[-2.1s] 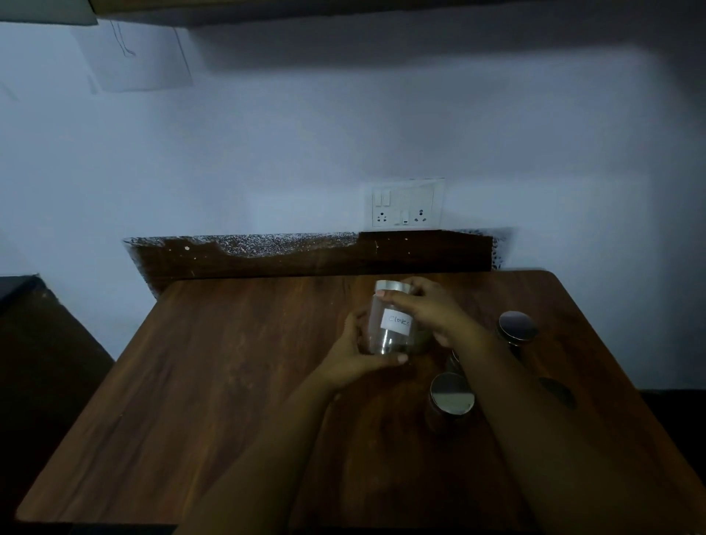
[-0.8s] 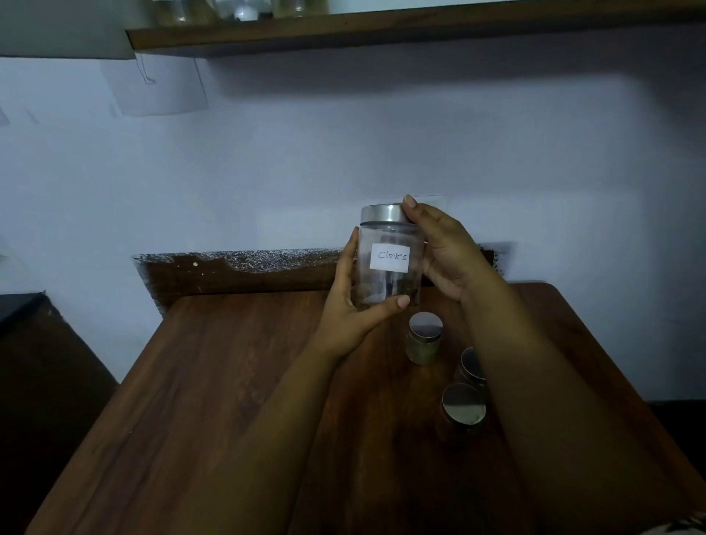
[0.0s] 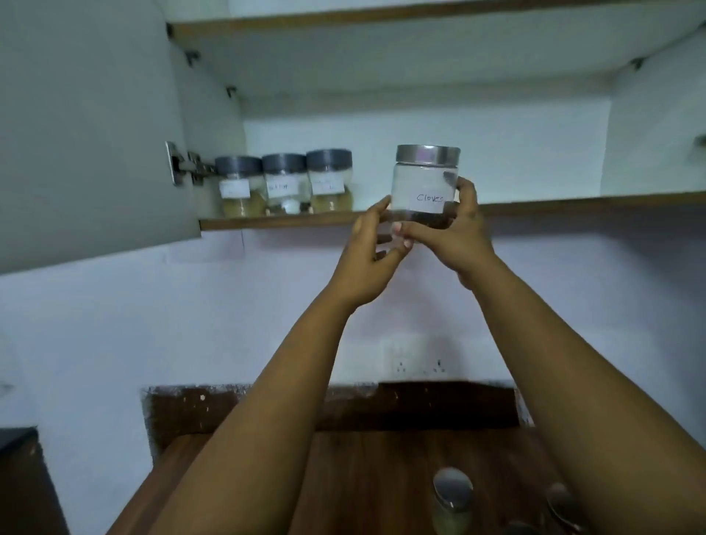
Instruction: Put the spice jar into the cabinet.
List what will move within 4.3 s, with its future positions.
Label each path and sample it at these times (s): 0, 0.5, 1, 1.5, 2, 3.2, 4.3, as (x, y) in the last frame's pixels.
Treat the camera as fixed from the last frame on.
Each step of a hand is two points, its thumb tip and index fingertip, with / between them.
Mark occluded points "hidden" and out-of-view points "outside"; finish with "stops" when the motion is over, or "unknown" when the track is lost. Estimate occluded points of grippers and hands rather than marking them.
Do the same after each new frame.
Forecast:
steel-lidded glass jar labelled Cloves: (424, 188) (387, 177) (383, 178) (381, 177) (380, 178) hidden hidden
steel-lidded glass jar labelled Cinnamon: (521, 528) hidden hidden hidden hidden outside outside
left hand: (410, 238)/(387, 196) (345, 211)/(336, 215) (346, 213)/(336, 217) (347, 213)/(337, 216) (347, 215)/(338, 216) outside outside/(452, 529)
right hand: (395, 224)/(442, 179) (363, 201)/(401, 177) (360, 201)/(394, 177) (363, 204)/(396, 174) (363, 203)/(396, 166) outside/(487, 527) (476, 483)/(477, 483)

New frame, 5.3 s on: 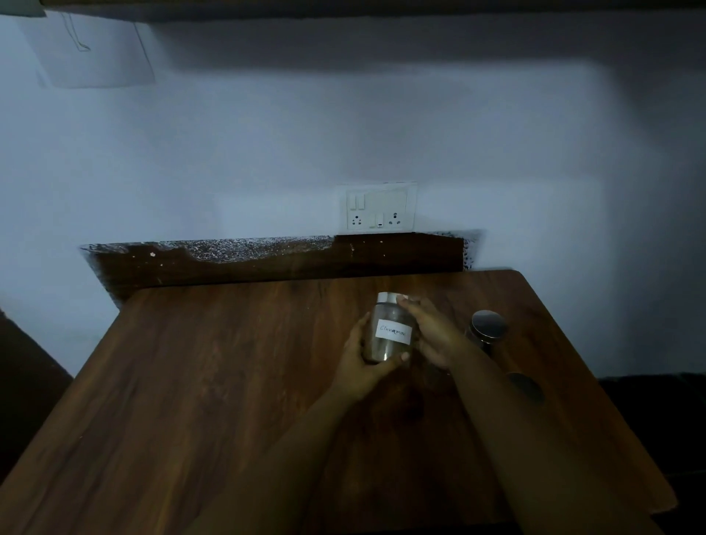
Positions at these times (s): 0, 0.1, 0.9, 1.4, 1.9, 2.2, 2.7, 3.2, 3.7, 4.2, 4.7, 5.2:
steel-lidded glass jar labelled Cinnamon: (390, 328) (385, 323) (355, 279) (361, 45) outside outside outside outside outside stops
steel-lidded glass jar labelled Cinnamon: (434, 360) (434, 360) (434, 360) hidden hidden hidden hidden hidden hidden hidden (429, 349) (430, 309)
left hand: (407, 358)/(375, 314) (398, 352)/(369, 310) (362, 307)/(336, 269) (375, 115)/(319, 14) outside outside outside (351, 14)/outside (376, 102)/(343, 38) (378, 354)/(352, 312) (398, 378)/(373, 342) (436, 352)/(420, 323)
right hand: (396, 300)/(396, 301) (390, 295)/(390, 296) (348, 281)/(370, 247) (355, 93)/outside outside outside outside outside (373, 102)/(399, 55) (403, 355)/(433, 309) (415, 358)/(432, 337) (438, 295)/(451, 293)

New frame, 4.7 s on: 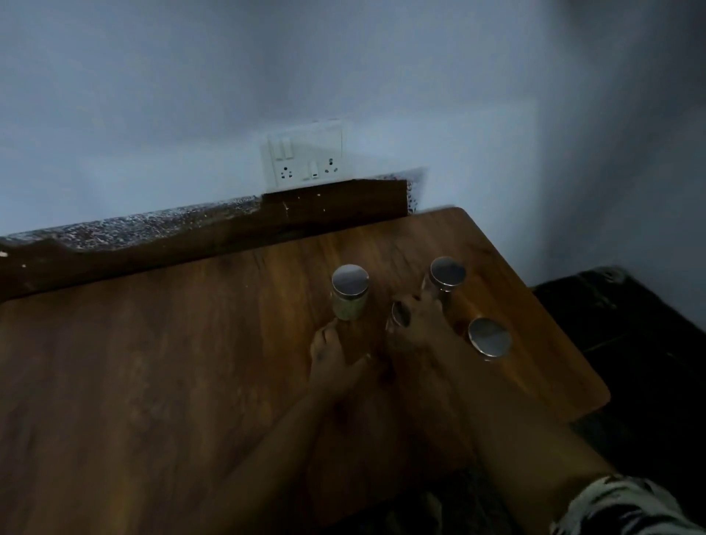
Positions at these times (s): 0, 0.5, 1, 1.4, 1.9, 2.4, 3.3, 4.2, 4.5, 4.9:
steel-lidded glass jar labelled Cinnamon: (403, 320) (400, 280) (396, 211) (396, 200) (401, 195) (407, 185) (430, 76) outside outside outside
left hand: (369, 352)/(334, 317) (408, 319)/(384, 288) (381, 228)/(381, 239) (390, 228)/(381, 221) (415, 232)/(386, 201) (422, 238)/(377, 172) (422, 131)/(382, 81) outside outside outside
right hand: (383, 327)/(395, 299) (402, 255)/(412, 249) (396, 197)/(394, 190) (397, 181)/(391, 184) (399, 171)/(390, 173) (418, 135)/(393, 148) (431, 142)/(423, 80) outside outside outside

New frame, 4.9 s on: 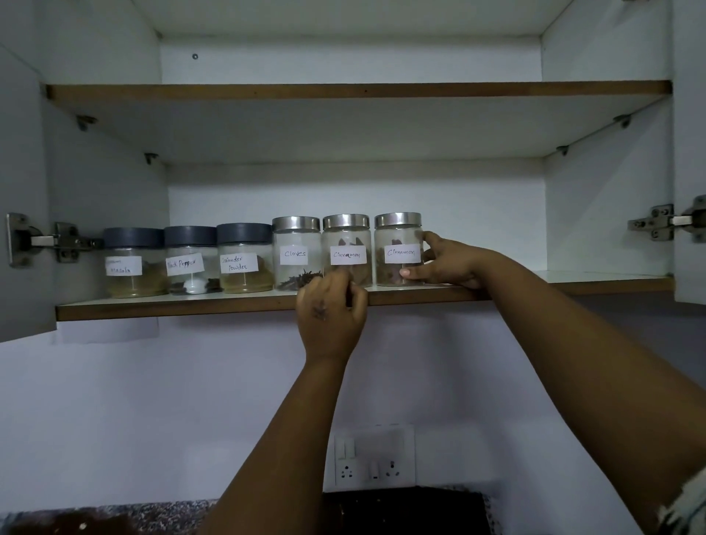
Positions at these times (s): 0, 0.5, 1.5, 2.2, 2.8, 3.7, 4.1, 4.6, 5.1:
steel-lidded jar of red chilli powder: outside outside outside outside outside outside (495, 468) (477, 246) (449, 247)
left hand: (347, 286)/(349, 294) (347, 287)/(349, 294) outside/(446, 529) outside outside outside/(499, 515) outside/(475, 460) (501, 306)/(452, 238) (427, 279)/(410, 280)
right hand: (401, 277)/(412, 238) (401, 279)/(423, 232) outside outside outside (555, 515)/(510, 477) outside/(507, 420) (501, 295)/(503, 214) (464, 278)/(466, 230)

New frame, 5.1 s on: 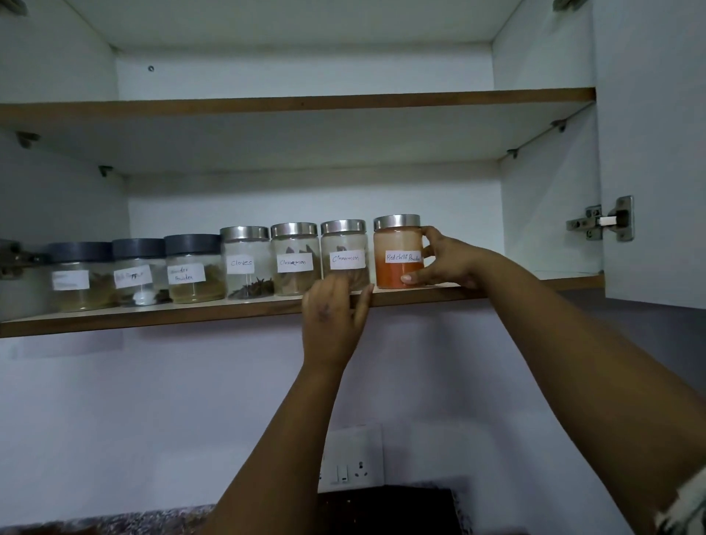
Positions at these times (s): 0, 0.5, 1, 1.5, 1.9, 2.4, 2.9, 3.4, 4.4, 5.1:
steel-lidded glass jar labelled Black Pepper: outside outside outside outside outside outside (426, 523) (430, 520) (459, 462) (473, 245)
left hand: (366, 284)/(351, 286) (364, 286)/(352, 297) (360, 293)/(353, 301) (400, 517)/(386, 479) outside outside outside outside/(412, 511) (479, 532)/(430, 458) (472, 274)/(452, 242)
right hand: (404, 282)/(411, 234) (396, 281)/(409, 232) (417, 283)/(429, 256) (439, 516)/(454, 483) outside outside (432, 505)/(434, 504) (427, 498)/(420, 483) outside/(488, 429) (486, 288)/(496, 213)

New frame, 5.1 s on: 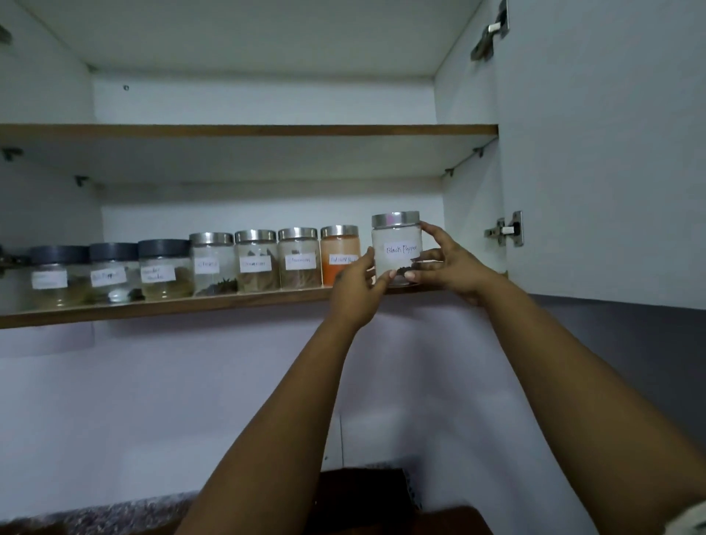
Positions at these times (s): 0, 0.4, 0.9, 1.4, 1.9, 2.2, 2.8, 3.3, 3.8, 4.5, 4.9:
steel-lidded glass jar labelled Black Pepper: (397, 249) (386, 252) (383, 254) stops
steel-lidded jar of green fennel seeds: outside outside outside outside outside outside outside outside (220, 500) (222, 449) (244, 417)
left hand: (393, 272)/(380, 247) (346, 282)/(344, 287) (345, 282)/(346, 286) (345, 284)/(345, 285) (338, 389)/(317, 361) (297, 523)/(280, 486) outside outside (208, 525)/(232, 490) (214, 495)/(214, 441) (237, 454)/(235, 409)
right hand: (402, 283)/(414, 225) (391, 277)/(402, 235) (390, 278)/(410, 236) (395, 276)/(423, 246) (369, 391)/(395, 349) (320, 530)/(345, 472) outside (234, 515)/(263, 515) (205, 466)/(224, 471) (228, 430)/(248, 414) (237, 457)/(276, 382)

